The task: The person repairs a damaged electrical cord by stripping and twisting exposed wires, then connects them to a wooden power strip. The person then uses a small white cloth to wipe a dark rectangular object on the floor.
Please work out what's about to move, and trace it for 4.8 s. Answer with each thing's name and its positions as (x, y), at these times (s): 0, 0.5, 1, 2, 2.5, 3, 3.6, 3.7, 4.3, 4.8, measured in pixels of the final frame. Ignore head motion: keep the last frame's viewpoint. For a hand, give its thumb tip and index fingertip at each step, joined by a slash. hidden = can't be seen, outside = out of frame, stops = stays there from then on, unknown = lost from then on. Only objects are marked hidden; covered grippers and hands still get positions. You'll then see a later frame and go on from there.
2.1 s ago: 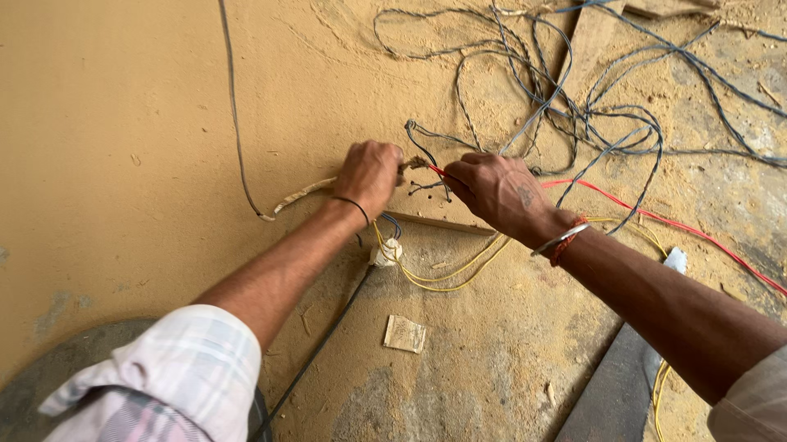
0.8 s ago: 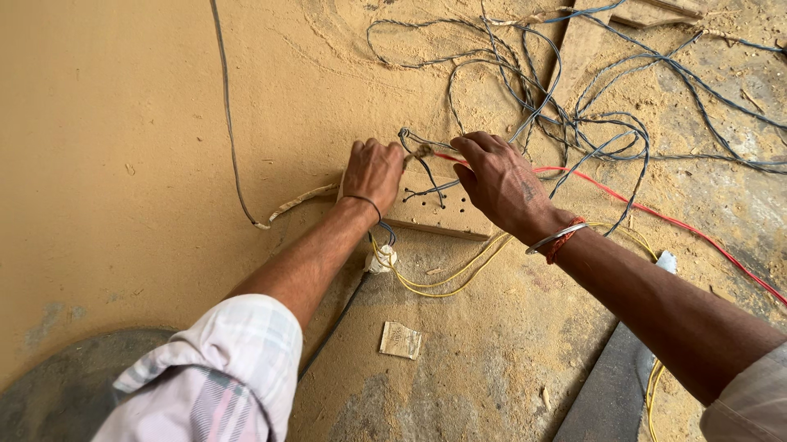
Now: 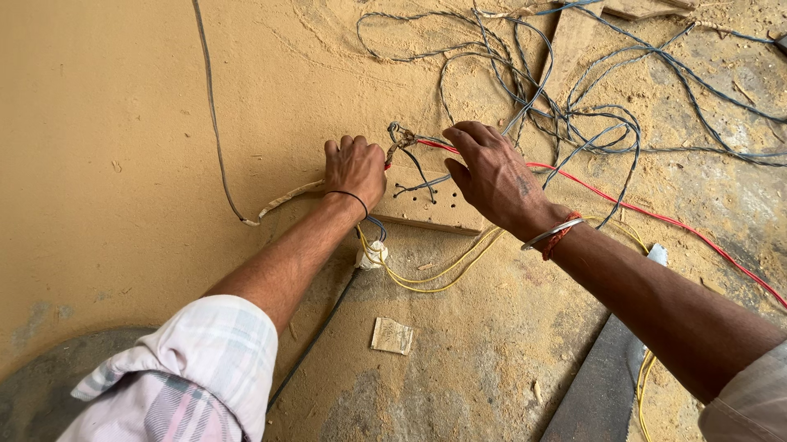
red electrical cord with taped joint: (412, 139) (415, 132) (417, 134) (422, 146) (430, 180) (406, 150) (416, 155) (418, 157) (400, 109) (409, 100)
left hand: (370, 169)/(369, 173) (375, 160)/(375, 167) (379, 163)/(378, 169) (389, 170)/(389, 170) (386, 170)/(381, 177) (371, 175)/(376, 166) (375, 173)/(376, 177) (373, 176)/(376, 182) (363, 141)/(365, 138) (389, 158)/(391, 156)
right hand: (447, 164)/(447, 131) (447, 163)/(448, 135) (450, 164)/(451, 135) (456, 164)/(456, 139) (455, 164)/(455, 138) (465, 162)/(467, 137) (435, 251)/(413, 219) (430, 250)/(409, 220) (433, 257)/(411, 229) (446, 207)/(461, 224)

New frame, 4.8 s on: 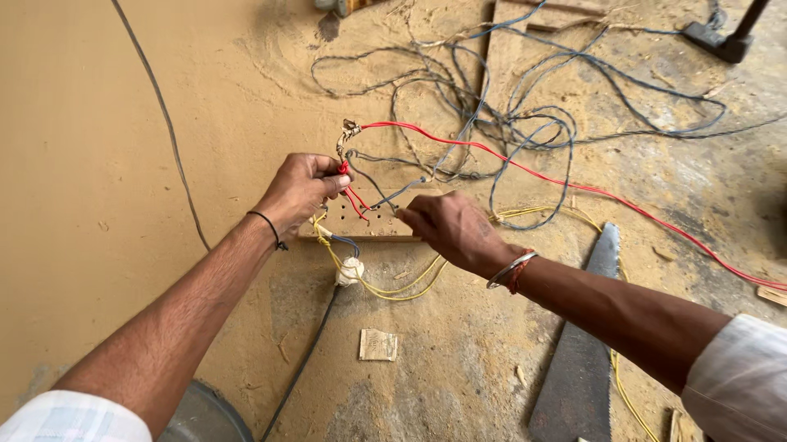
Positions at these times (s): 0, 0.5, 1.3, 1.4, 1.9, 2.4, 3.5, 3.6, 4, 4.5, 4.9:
red electrical cord with taped joint: (358, 128) (360, 126) (357, 125) (354, 125) (354, 117) (364, 140) (363, 156) (363, 156) (360, 156) (361, 146) (373, 154)
left hand: (349, 180)/(350, 179) (367, 178)/(370, 179) (361, 175)/(365, 177) (363, 174)/(364, 175) (356, 171)/(361, 169) (340, 180)/(344, 176) (342, 194)/(344, 190) (343, 197)/(345, 194) (336, 189)/(342, 187) (338, 175)/(341, 177) (345, 186)/(345, 188)
right hand: (405, 216)/(422, 230) (395, 225)/(402, 228) (401, 206)/(404, 202) (406, 198)/(407, 200) (451, 130)/(441, 148) (422, 172)/(426, 190) (424, 182)/(426, 196) stops

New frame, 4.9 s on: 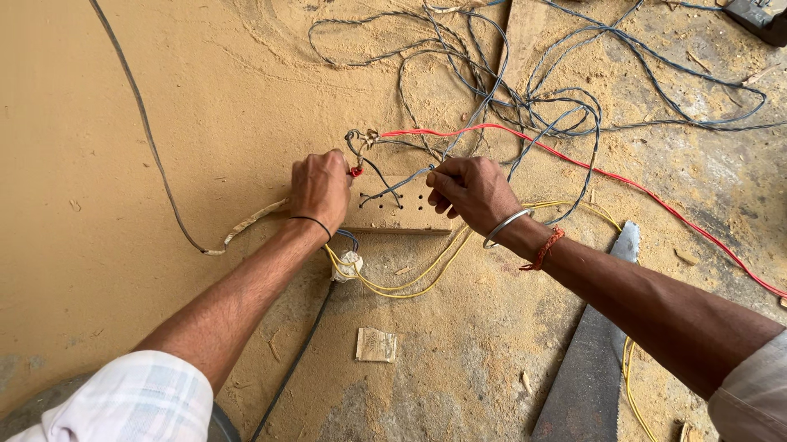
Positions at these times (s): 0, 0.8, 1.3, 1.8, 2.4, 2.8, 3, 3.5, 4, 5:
red electrical cord with taped joint: (376, 135) (347, 143) (356, 138) (353, 132) (351, 130) (351, 129) (350, 128) (364, 176) (364, 192) (363, 144)
left hand: (345, 171)/(344, 173) (331, 189)/(320, 180) (339, 188)/(329, 177) (341, 188)/(331, 180) (339, 185)/(329, 179) (346, 175)/(328, 165) (350, 164)/(332, 156) (350, 190)/(343, 186) (346, 198)/(344, 193) (348, 189)/(339, 168)

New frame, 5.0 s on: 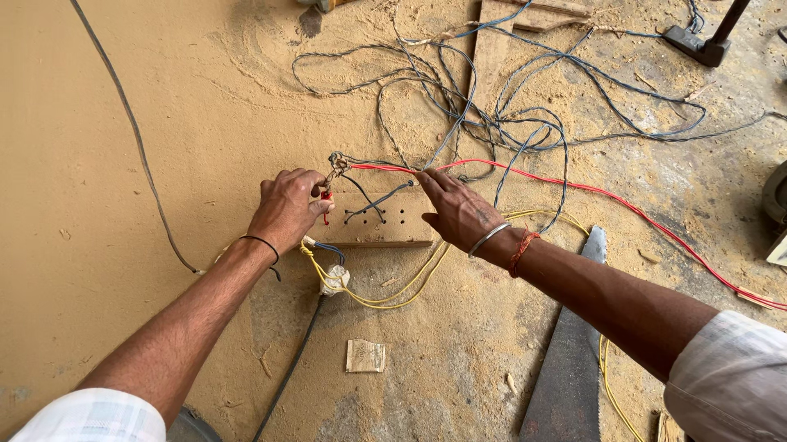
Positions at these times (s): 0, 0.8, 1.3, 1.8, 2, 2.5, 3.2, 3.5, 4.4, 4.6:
red electrical cord with taped joint: (346, 165) (372, 215) (356, 215) (361, 211) (361, 209) (359, 195) (354, 166) (357, 172) (471, 183) (453, 188)
left hand: (334, 206)/(324, 187) (339, 218)/(339, 217) (329, 207)/(327, 207) (317, 208)/(329, 199) (333, 218)/(337, 196) (336, 202)/(334, 201) (332, 207)/(324, 190) (339, 202)/(333, 194) (358, 213)/(353, 210) (352, 204)/(352, 213)
right hand: (421, 217)/(416, 165) (411, 234)/(406, 215) (398, 249)/(401, 218) (387, 237)/(391, 214) (393, 225)/(390, 202) (399, 217)/(398, 191) (404, 216)/(403, 174) (405, 215)/(405, 174) (457, 178)/(458, 187) (449, 188)/(450, 200)

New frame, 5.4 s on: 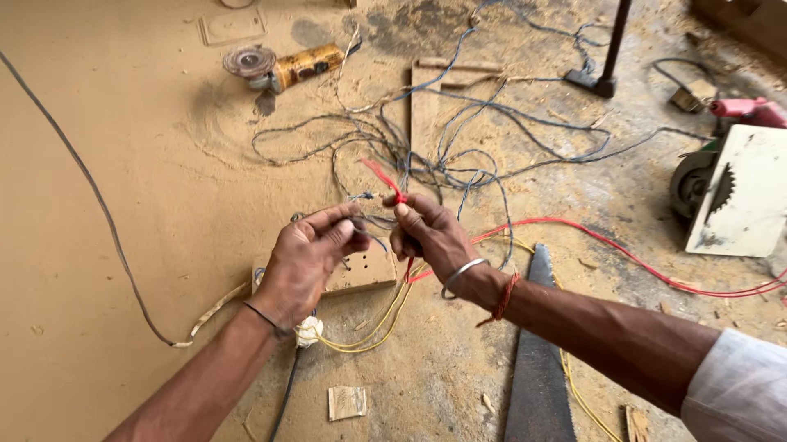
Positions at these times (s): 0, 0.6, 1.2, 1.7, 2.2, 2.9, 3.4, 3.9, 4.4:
red electrical cord with taped joint: (408, 255) (471, 287) (409, 315) (422, 362) (428, 382) (413, 396) (417, 406) (416, 408) (397, 402)
blue twisted electrical cord: (379, 221) (414, 223) (393, 297) (390, 307) (394, 333) (413, 332) (432, 335) (436, 325) (413, 323)
left hand: (349, 232)/(355, 216) (385, 247)/(391, 242) (373, 295)/(383, 281) (393, 305)/(393, 288) (408, 309)/(405, 288) (405, 310)/(407, 297) (401, 316)/(411, 308) (411, 318)/(417, 314) (395, 312)/(399, 305)
right hand: (404, 206)/(388, 209) (462, 226)/(445, 210) (405, 329)/(397, 324) (418, 288)/(407, 274) (414, 291)/(404, 288) (421, 278)/(413, 289) (426, 317)/(412, 296) (429, 297)/(427, 295) (427, 300)/(420, 286)

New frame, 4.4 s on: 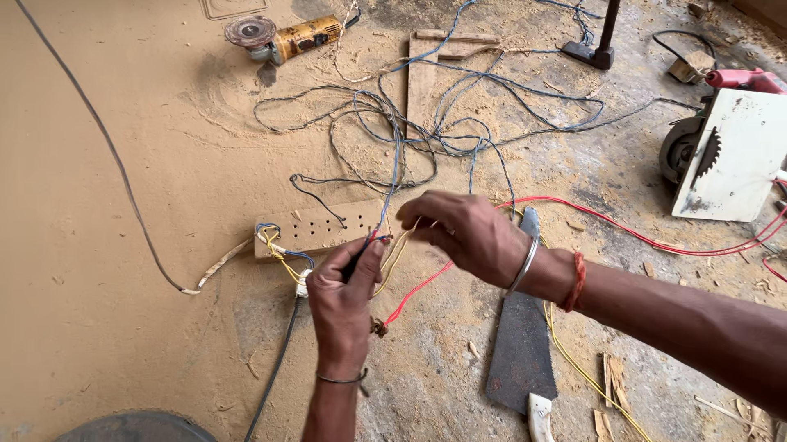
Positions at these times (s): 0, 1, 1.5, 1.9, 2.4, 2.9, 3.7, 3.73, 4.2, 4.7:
red electrical cord with taped joint: (382, 327) (385, 326) (382, 325) (383, 327) (408, 334) (400, 333) (395, 337) (395, 337) (392, 340) (398, 345)
left hand: (381, 247)/(386, 243) (400, 252)/(402, 248) (395, 254)/(397, 247) (394, 253)/(401, 243) (387, 253)/(402, 247) (390, 254)/(399, 247) (394, 264)/(402, 257) (396, 266)/(401, 258) (389, 265)/(398, 257) (387, 259)/(402, 256)
right hand: (410, 235)/(404, 225) (410, 238)/(411, 248) (407, 237)/(414, 255) (409, 229)/(399, 227) (403, 243)/(400, 239) (409, 247)/(399, 239) (401, 247)/(400, 255) (401, 248)/(400, 256) (397, 255)/(388, 249) (403, 257)/(390, 247)

